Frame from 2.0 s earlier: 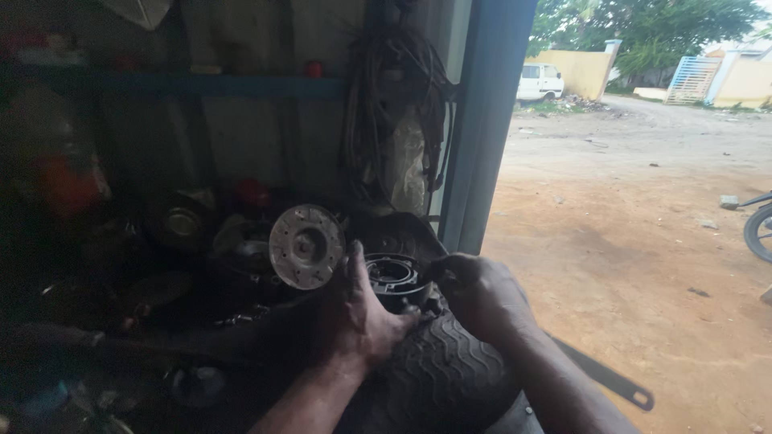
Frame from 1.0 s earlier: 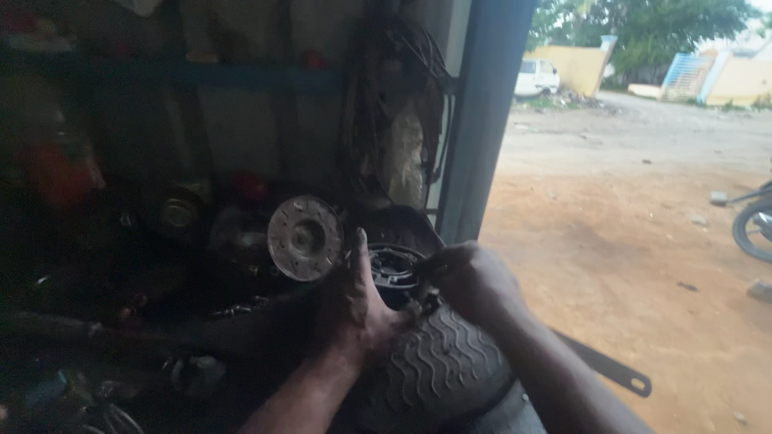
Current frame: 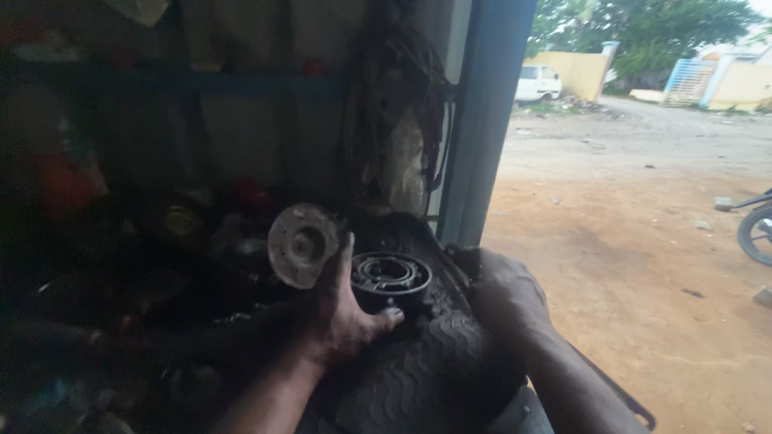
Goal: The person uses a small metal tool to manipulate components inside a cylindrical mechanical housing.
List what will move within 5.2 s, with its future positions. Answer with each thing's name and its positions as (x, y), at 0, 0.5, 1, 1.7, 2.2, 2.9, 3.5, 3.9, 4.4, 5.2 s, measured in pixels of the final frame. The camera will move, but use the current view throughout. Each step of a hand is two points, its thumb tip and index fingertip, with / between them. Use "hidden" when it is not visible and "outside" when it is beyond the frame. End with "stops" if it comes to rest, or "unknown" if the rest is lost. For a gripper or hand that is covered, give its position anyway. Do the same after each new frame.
flat metal hacksaw blade: (591, 368) (554, 320) (555, 327) (561, 359) (564, 348) (578, 366) (585, 373) (577, 373) (582, 363) (575, 356)
left hand: (403, 313)/(345, 226) (406, 314)/(335, 242) (405, 315)/(333, 244) (410, 313)/(335, 235) (398, 318)/(336, 240) (392, 313)/(372, 272) (399, 315)/(334, 244) (392, 312)/(326, 255) (394, 310)/(335, 255) (398, 309)/(337, 249)
right hand: (471, 276)/(460, 254) (425, 273)/(411, 265) (442, 274)/(416, 266) (410, 299)/(407, 288) (438, 277)/(420, 268) (448, 287)/(437, 268) (431, 272)/(422, 266) (430, 284)/(412, 272) stops

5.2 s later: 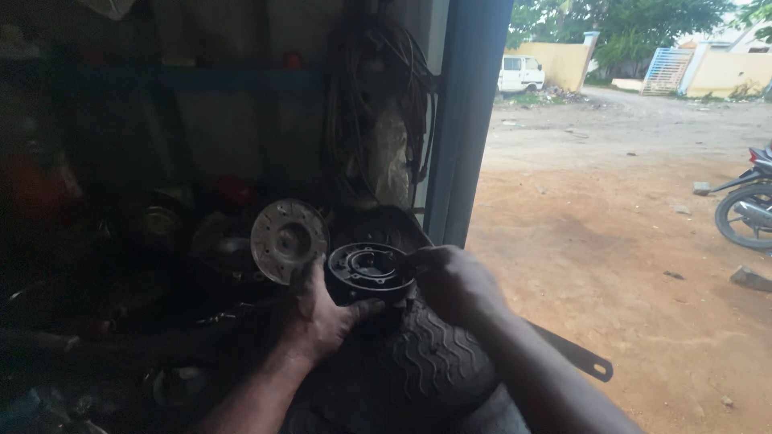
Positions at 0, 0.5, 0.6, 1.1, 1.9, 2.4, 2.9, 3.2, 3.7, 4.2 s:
flat metal hacksaw blade: (557, 344) (550, 340) (532, 338) (548, 349) (565, 361) (563, 360) (553, 357) (544, 357) (577, 380) (577, 378)
left hand: (383, 303)/(321, 244) (378, 306)/(324, 248) (376, 310)/(334, 256) (384, 313)/(323, 249) (382, 312)/(321, 252) (381, 305)/(315, 243) (382, 307)/(322, 250) (383, 307)/(329, 252) (380, 308)/(319, 252) (380, 308)/(320, 250)
right hand: (418, 275)/(402, 263) (419, 272)/(396, 263) (399, 282)/(388, 270) (418, 290)/(395, 275) (410, 278)/(395, 274) (415, 284)/(393, 275) (418, 287)/(393, 276) (414, 285)/(393, 276) (407, 297)/(391, 280) (413, 292)/(393, 276)

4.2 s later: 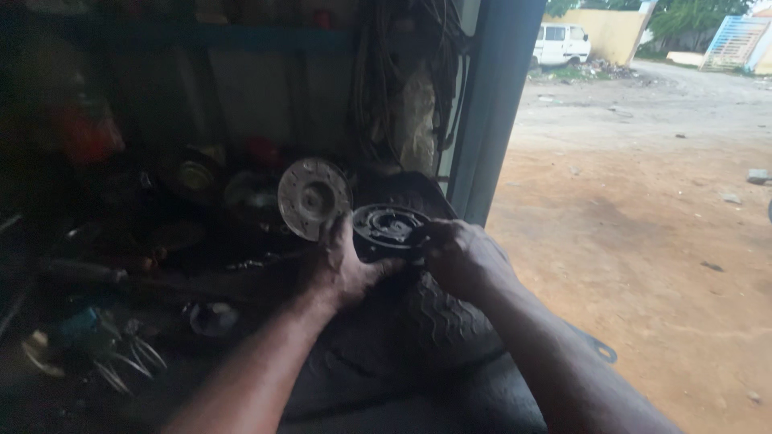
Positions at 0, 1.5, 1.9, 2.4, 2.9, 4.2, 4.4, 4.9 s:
flat metal hacksaw blade: (585, 340) (614, 327) (577, 297) (575, 311) (585, 322) (570, 302) (594, 322) (567, 308)
left hand: (400, 264)/(346, 207) (404, 259)/(355, 207) (404, 259)/(353, 204) (402, 261)/(385, 218) (406, 264)/(381, 212) (396, 267)/(369, 214) (404, 267)/(365, 207) (436, 265)/(404, 228)
right hand: (432, 250)/(414, 235) (443, 229)/(436, 224) (433, 229)/(422, 220) (421, 229)/(410, 214) (420, 228)/(411, 218) (431, 229)/(423, 220) (440, 228)/(435, 218) (428, 227)/(413, 219)

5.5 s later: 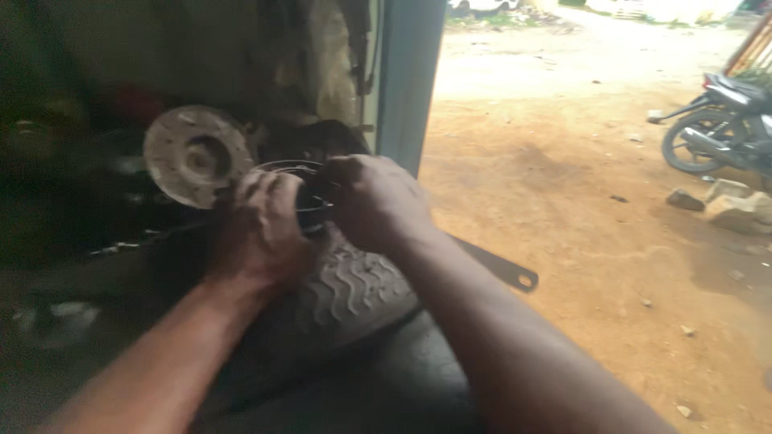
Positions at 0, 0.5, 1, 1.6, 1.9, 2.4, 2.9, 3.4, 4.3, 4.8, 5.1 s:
flat metal hacksaw blade: (480, 256) (472, 250) (516, 278) (472, 248) (475, 246) (486, 246) (485, 242) (495, 239) (490, 243) (483, 244) (477, 238)
black cylindrical housing with inner rings: (302, 193) (306, 189) (297, 196) (292, 193) stops
left hand: (329, 205)/(309, 176) (337, 227)/(297, 175) (295, 240)/(242, 165) (326, 221)/(284, 189) (299, 244)/(281, 192) (312, 226)/(239, 141) (313, 231)/(230, 137) (312, 235)/(231, 142) (321, 237)/(237, 143) (310, 221)/(251, 161) (312, 220)/(248, 156)
right hand: (342, 184)/(331, 174) (337, 180)/(325, 172) (371, 178)/(363, 166) (339, 183)/(325, 176) (341, 187)/(324, 187) (335, 189)/(320, 177) (336, 197)/(324, 193) (337, 200)/(328, 193) (344, 189)/(331, 185) (343, 187)/(331, 180) (341, 189)/(325, 186)

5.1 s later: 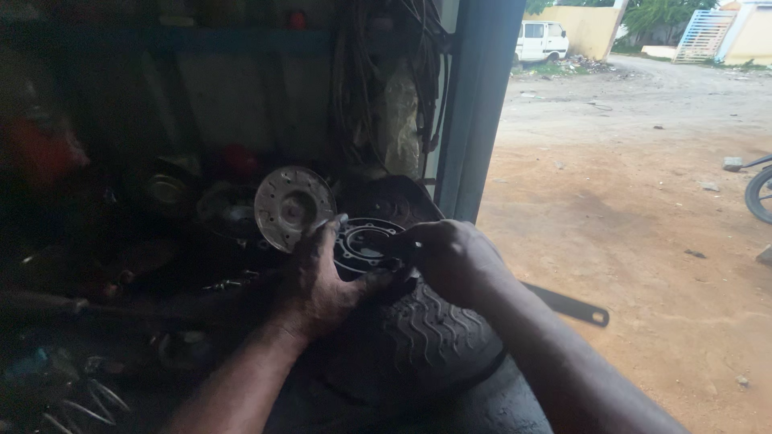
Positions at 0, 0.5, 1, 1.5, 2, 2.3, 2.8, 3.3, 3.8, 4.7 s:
flat metal hacksaw blade: (550, 298) (566, 317) (559, 310) (381, 231) (364, 246) (333, 224) (318, 211) (381, 214) (412, 241) (516, 298)
black cylindrical housing with inner rings: (372, 250) (379, 253) (376, 248) (370, 249) (365, 250) (356, 251) (360, 254) (367, 251) (375, 252) (378, 245)
left hand: (393, 273)/(338, 213) (394, 274)/(374, 242) (369, 260)/(382, 255) (393, 281)/(327, 212) (389, 280)/(323, 204) (385, 277)/(324, 200) (388, 290)/(332, 205) (385, 282)/(338, 207) (393, 286)/(342, 215) (389, 281)/(331, 203)
right hand: (418, 245)/(402, 241) (439, 237)/(426, 222) (424, 242)/(415, 238) (415, 249)/(401, 217) (412, 263)/(367, 222) (358, 269)/(337, 218) (363, 235)/(327, 196) (413, 231)/(381, 206) (460, 264)/(410, 229) (399, 303)/(353, 246)

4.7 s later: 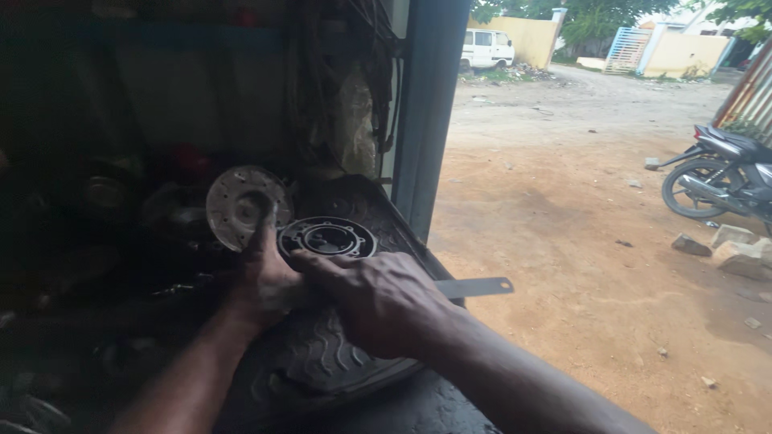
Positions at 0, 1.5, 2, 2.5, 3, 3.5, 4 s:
flat metal hacksaw blade: (456, 288) (475, 307) (484, 320) (379, 228) (399, 220) (400, 219) (392, 223)
black cylindrical housing with inner rings: (327, 244) (326, 247) (313, 241) (326, 247) (309, 242) (340, 240) (311, 242)
left hand: (338, 278)/(277, 201) (326, 243)/(287, 215) (368, 302)/(356, 249) (362, 279)/(296, 218) (392, 297)/(373, 223) (373, 248)/(333, 207) (387, 302)/(384, 238)
right hand: (345, 299)/(297, 244) (364, 254)/(370, 248) (388, 261)/(372, 238) (398, 254)/(391, 235) (414, 239)/(411, 229) (414, 243)/(409, 233) (407, 245)/(405, 233)

